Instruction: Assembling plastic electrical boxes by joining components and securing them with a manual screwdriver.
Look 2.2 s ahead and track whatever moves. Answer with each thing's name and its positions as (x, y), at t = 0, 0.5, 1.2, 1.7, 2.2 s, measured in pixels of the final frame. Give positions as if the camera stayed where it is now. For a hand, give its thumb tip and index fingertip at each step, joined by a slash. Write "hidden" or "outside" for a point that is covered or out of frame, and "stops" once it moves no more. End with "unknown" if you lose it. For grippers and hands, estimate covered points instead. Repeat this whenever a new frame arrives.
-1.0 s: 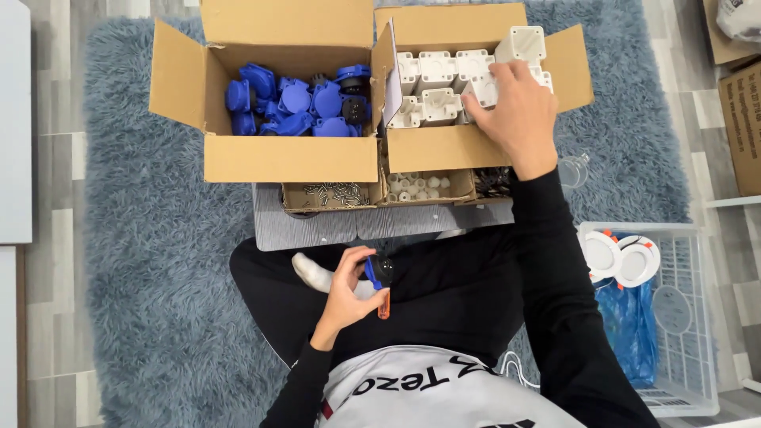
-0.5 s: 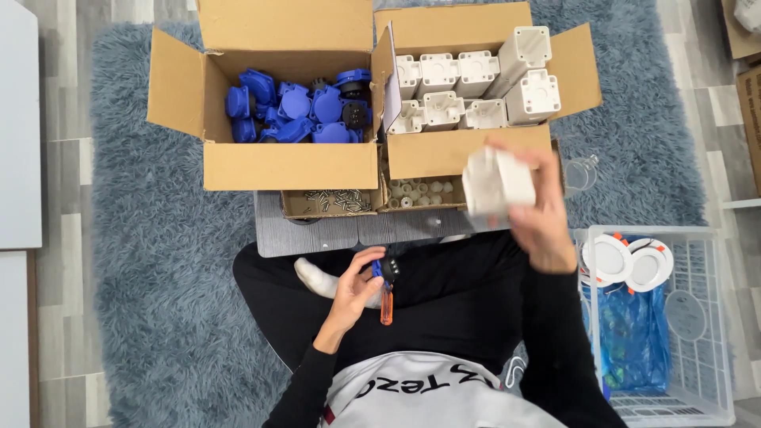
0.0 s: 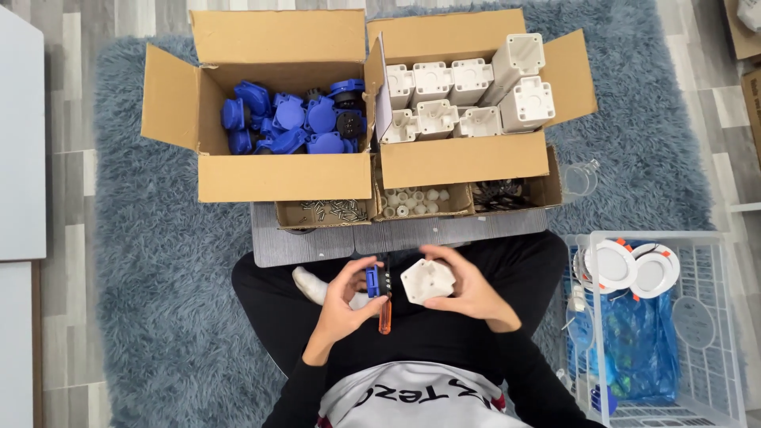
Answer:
blue socket cover with black insert: (377, 282) (390, 280) (396, 280) (392, 276) (377, 287)
white plastic box housing: (427, 282) (416, 277) (416, 276) (414, 275) (397, 280)
left hand: (388, 300)/(378, 260) (399, 296)/(391, 261) (403, 299)/(396, 260) (401, 292)/(391, 259) (381, 288)/(383, 253)
right hand: (424, 308)/(424, 250) (401, 300)/(398, 261) (400, 297)/(399, 259) (394, 293)/(393, 257) (385, 309)/(380, 270)

